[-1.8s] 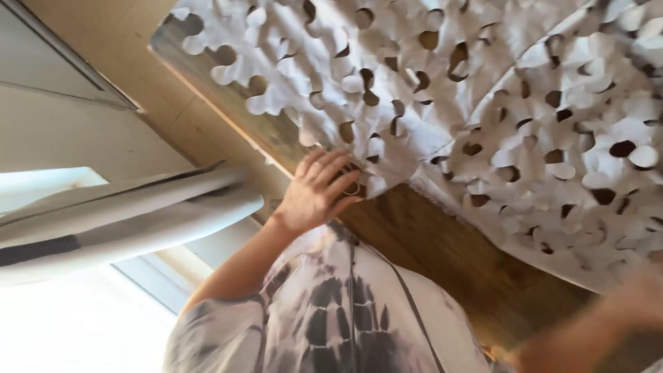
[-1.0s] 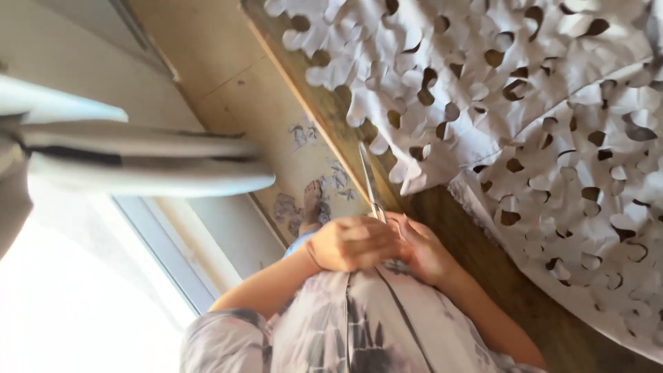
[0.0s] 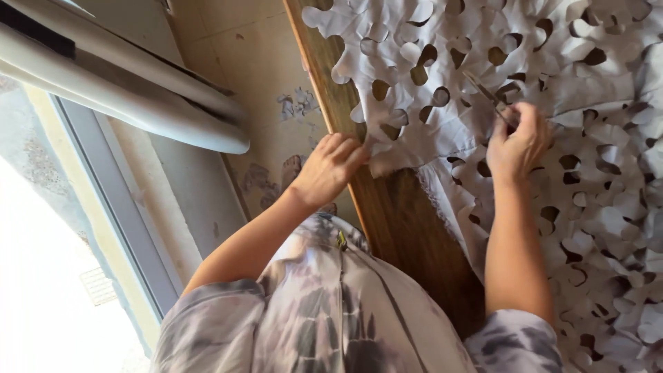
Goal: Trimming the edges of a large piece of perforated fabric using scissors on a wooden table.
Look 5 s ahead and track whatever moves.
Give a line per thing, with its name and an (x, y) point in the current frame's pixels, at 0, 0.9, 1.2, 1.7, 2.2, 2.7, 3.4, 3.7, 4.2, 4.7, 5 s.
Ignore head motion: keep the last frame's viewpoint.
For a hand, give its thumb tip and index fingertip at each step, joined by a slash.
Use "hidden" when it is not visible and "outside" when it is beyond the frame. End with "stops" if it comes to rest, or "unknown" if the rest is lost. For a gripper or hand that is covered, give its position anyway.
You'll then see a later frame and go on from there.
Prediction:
metal scissors: (495, 105) (501, 176) (500, 198) (460, 227) (440, 226) (440, 220) (432, 193) (428, 194) (421, 186) (414, 179) (413, 185)
large white perforated fabric: (518, 145) (519, 143) (516, 148) (506, 146) (503, 147) (504, 142) (498, 136) (496, 135) (501, 135) stops
left hand: (362, 158)/(365, 151) (412, 188)/(419, 149) (404, 181)/(406, 122) (366, 166)/(349, 142) (389, 182)/(378, 176) (389, 176)/(377, 176) (384, 176)/(376, 174) (382, 177)/(374, 176) (384, 178)/(375, 175) (383, 181)/(377, 178) (373, 182)/(366, 178)
right hand: (500, 113)/(512, 110) (493, 167)/(499, 175) (502, 210)/(512, 218) (457, 269)/(453, 236) (447, 248)/(434, 248) (455, 236)/(429, 225) (431, 214)/(433, 213) (428, 214)/(432, 218) (419, 204)/(423, 209) (415, 192)/(418, 206) (415, 201)/(416, 216)

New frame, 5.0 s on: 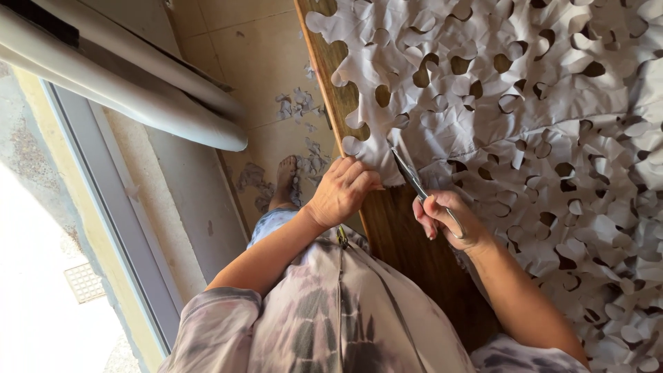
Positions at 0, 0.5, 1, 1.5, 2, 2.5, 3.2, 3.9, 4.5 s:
metal scissors: (420, 190) (457, 148) (460, 148) (420, 210) (403, 170) (395, 151) (457, 177) (500, 167) (491, 271)
large white perforated fabric: (513, 145) (523, 155) (523, 149) (486, 144) (492, 140) (494, 128) (488, 124) (506, 126) (515, 156)
left hand: (381, 185)/(374, 181) (406, 135)/(414, 101) (392, 158)/(399, 102) (379, 150)/(375, 148) (375, 157)/(378, 157) (372, 156)/(376, 155) (351, 101)/(352, 95) (397, 172)/(392, 155) (427, 205)/(429, 182)
right hand: (422, 205)/(421, 220) (446, 153)/(467, 139) (445, 160)/(469, 153) (419, 236)/(422, 233) (394, 182)/(400, 194) (392, 159)/(391, 178) (433, 198)/(445, 196) (463, 189)/(489, 189) (456, 296)/(466, 284)

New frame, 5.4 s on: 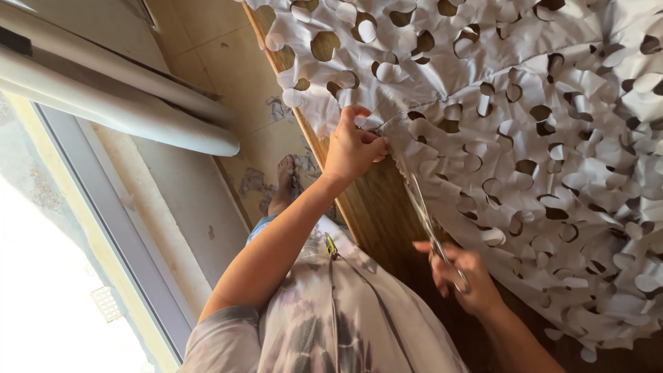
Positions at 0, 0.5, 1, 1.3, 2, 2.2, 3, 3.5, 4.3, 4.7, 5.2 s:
metal scissors: (431, 233) (419, 189) (414, 180) (408, 159) (401, 143) (395, 136) (386, 112) (380, 110) (363, 80) (356, 63) (346, 48)
large white perforated fabric: (487, 130) (486, 109) (481, 103) (482, 95) (476, 86) (475, 87) (472, 75) (467, 73) (460, 49) (460, 29) (444, 5)
left hand: (380, 143)/(368, 119) (382, 136)/(369, 120) (385, 134)/(370, 121) (385, 137)/(369, 121) (380, 141)/(367, 124) (379, 145)/(367, 127) (374, 152)/(361, 131) (372, 156)/(362, 135) (364, 159)/(356, 135) (364, 166)/(359, 142) (351, 161)/(352, 141)
right hand: (435, 262)/(417, 253) (425, 206)/(406, 212) (405, 202)/(411, 209) (405, 180)/(409, 188) (394, 170)/(403, 174) (390, 157)/(398, 169) (383, 128)/(393, 143) (374, 128)/(385, 142) (362, 103)/(375, 117) (354, 81)/(365, 98) (340, 69)/(351, 86)

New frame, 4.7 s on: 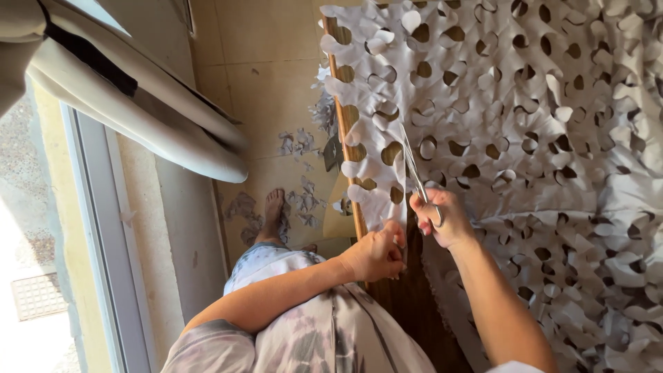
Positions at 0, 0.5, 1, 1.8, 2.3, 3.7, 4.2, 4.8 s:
metal scissors: (416, 178) (412, 164) (409, 154) (408, 140) (407, 130) (403, 103) (403, 91) (403, 93)
large white perforated fabric: (513, 186) (507, 168) (503, 156) (502, 140) (504, 129) (517, 107) (526, 95) (516, 102)
left hand: (399, 267)/(400, 244) (395, 266)/(397, 245) (360, 147)/(354, 145) (357, 137)/(343, 136) (361, 135)/(349, 136) (371, 47)/(367, 51) (378, 41)/(376, 44) (375, 42)/(377, 51)
right hand: (412, 194)/(414, 207) (404, 182)/(406, 194) (408, 169)/(402, 186) (413, 152)/(403, 171) (397, 146)/(401, 162) (405, 113)/(394, 135) (402, 102)/(394, 125) (395, 105)/(398, 125)

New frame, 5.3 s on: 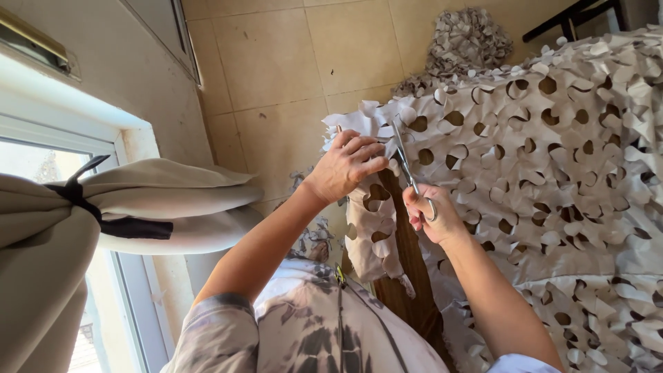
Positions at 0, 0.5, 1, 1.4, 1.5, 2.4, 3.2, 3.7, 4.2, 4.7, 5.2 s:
metal scissors: (409, 174) (402, 163) (399, 168) (529, 220) (567, 250) (436, 296) (418, 249) (416, 247) (414, 238) (413, 229) (402, 209)
large white perforated fabric: (523, 218) (536, 211) (529, 214) (527, 219) (529, 225) (488, 243) (489, 240) (491, 227) (493, 234) (495, 242) (507, 239)
left hand: (379, 159)/(383, 161) (379, 162)/(383, 160) (374, 154)/(375, 150) (363, 151)/(372, 153) (365, 157)/(373, 162) (389, 259)/(392, 258) (394, 268)/(401, 264) (384, 224)/(382, 221) (384, 230)/(385, 226) (380, 241)/(381, 239) (368, 215)/(368, 187)
right hand: (407, 188)/(409, 204) (405, 171)/(398, 191) (397, 186)/(402, 202) (504, 218)/(536, 207) (551, 234)/(593, 239) (441, 333)/(440, 324) (417, 267)/(418, 275) (410, 270)/(418, 275) (411, 256)/(417, 266) (415, 245)/(409, 254) (396, 224)/(403, 236)

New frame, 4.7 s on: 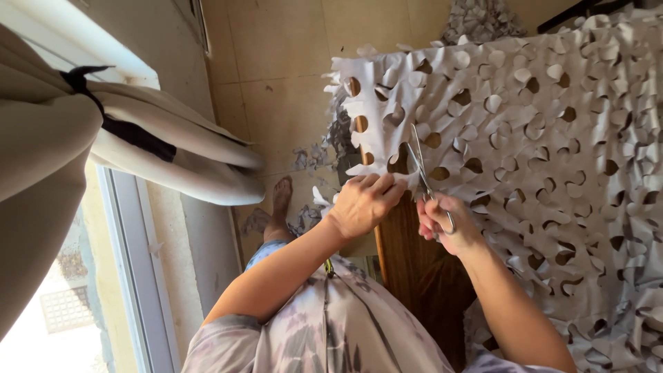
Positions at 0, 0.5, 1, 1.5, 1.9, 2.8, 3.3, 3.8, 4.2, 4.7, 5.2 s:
metal scissors: (427, 184) (417, 165) (417, 143) (417, 145) (416, 121) (409, 105) (530, 140) (615, 232) (612, 217) (614, 234) (623, 282)
large white perforated fabric: (518, 186) (528, 188) (531, 180) (534, 175) (537, 171) (540, 158) (533, 156) (540, 171) (536, 169) (543, 144) (476, 154)
left hand: (397, 186)/(397, 186) (384, 164)/(387, 134) (393, 142)/(395, 135) (383, 143)/(387, 138) (364, 137)/(370, 135) (360, 129)/(366, 135) (333, 102)/(337, 102) (376, 145)/(377, 148) (343, 60)/(362, 84) outside (371, 177)/(352, 174)
right hand: (429, 198)/(420, 212) (410, 179)/(415, 193) (424, 156)/(410, 173) (416, 156)/(415, 174) (423, 129)/(408, 151) (408, 112)/(406, 135) (510, 141)/(520, 144) (601, 215)/(628, 230) (588, 212)/(617, 223) (592, 221)/(633, 232) (594, 267)/(638, 271)

